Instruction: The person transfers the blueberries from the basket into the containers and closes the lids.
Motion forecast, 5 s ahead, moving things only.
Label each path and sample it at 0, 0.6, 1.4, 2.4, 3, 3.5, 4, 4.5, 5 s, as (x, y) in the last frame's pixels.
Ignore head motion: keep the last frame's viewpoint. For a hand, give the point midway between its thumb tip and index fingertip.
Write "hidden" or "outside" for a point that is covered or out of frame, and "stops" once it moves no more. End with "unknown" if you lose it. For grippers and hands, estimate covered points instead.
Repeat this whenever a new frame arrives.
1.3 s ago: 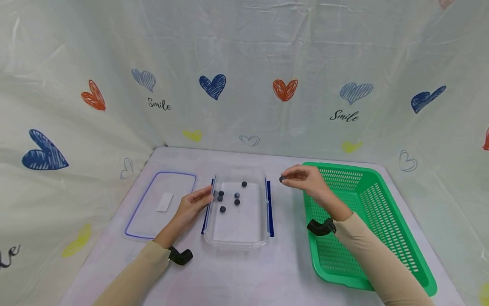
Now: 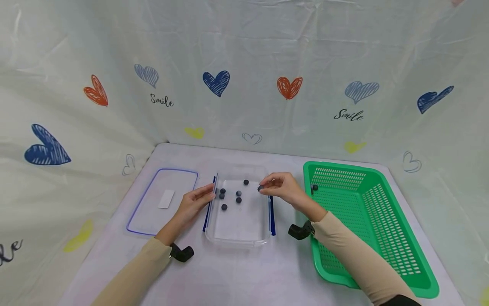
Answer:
blueberry: (260, 189) (261, 213) stops
right hand: (259, 190) (259, 191) (280, 175) (317, 174) (321, 179) (319, 185) stops

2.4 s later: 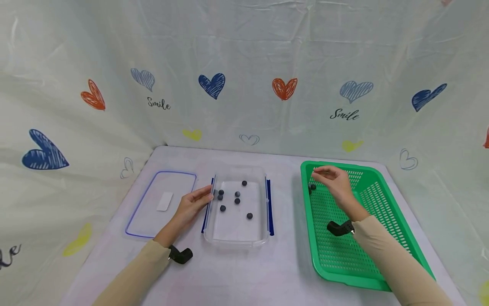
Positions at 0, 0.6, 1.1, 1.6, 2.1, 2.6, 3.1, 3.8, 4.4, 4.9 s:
blueberry: (313, 187) (313, 187) (313, 187) (312, 186) (311, 186) (312, 186) (315, 186) (317, 179) (313, 176) (308, 174)
right hand: (314, 174) (318, 179) (316, 184) (314, 186) (313, 186) (314, 186) (316, 186) (318, 181) (315, 178) (309, 175)

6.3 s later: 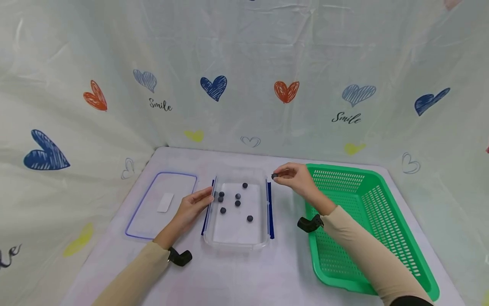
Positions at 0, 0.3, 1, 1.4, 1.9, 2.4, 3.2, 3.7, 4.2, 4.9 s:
blueberry: (274, 176) (266, 177) (253, 183) (249, 186) (244, 203) stops
right hand: (273, 178) (265, 179) (251, 186) (247, 189) (254, 183) (281, 173) (313, 175) (314, 185) (312, 193) (310, 197)

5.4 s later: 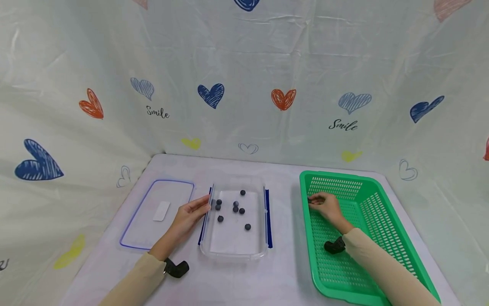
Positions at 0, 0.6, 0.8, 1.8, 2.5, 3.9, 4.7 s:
blueberry: (309, 201) (309, 201) (309, 200) (315, 194) (320, 188) (300, 181) (278, 182)
right hand: (308, 204) (308, 204) (308, 204) (316, 197) (319, 190) (300, 183) (276, 184)

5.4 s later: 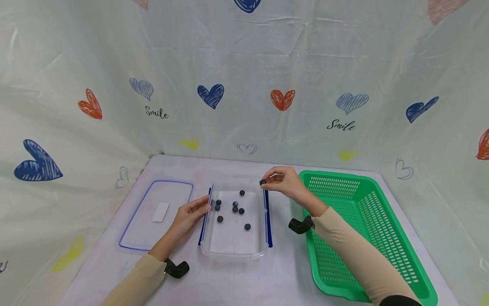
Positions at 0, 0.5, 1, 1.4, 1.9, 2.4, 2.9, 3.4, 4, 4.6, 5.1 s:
blueberry: (263, 182) (254, 184) (243, 190) (239, 195) (218, 213) stops
right hand: (260, 184) (252, 186) (242, 193) (238, 197) (245, 191) (264, 182) (290, 175) (311, 179) (312, 187) (311, 191) (307, 196)

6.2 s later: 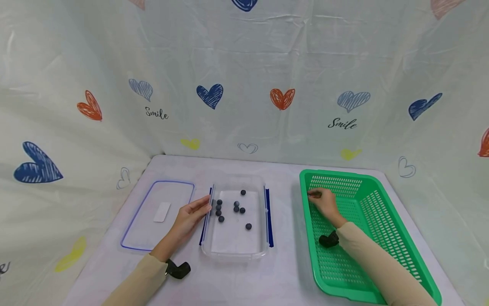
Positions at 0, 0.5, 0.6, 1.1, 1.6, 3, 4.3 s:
blueberry: (309, 196) (309, 195) (309, 195) (315, 190) (319, 183) (302, 175) (259, 182)
right hand: (307, 196) (308, 196) (309, 196) (315, 191) (318, 185) (304, 176) (257, 183)

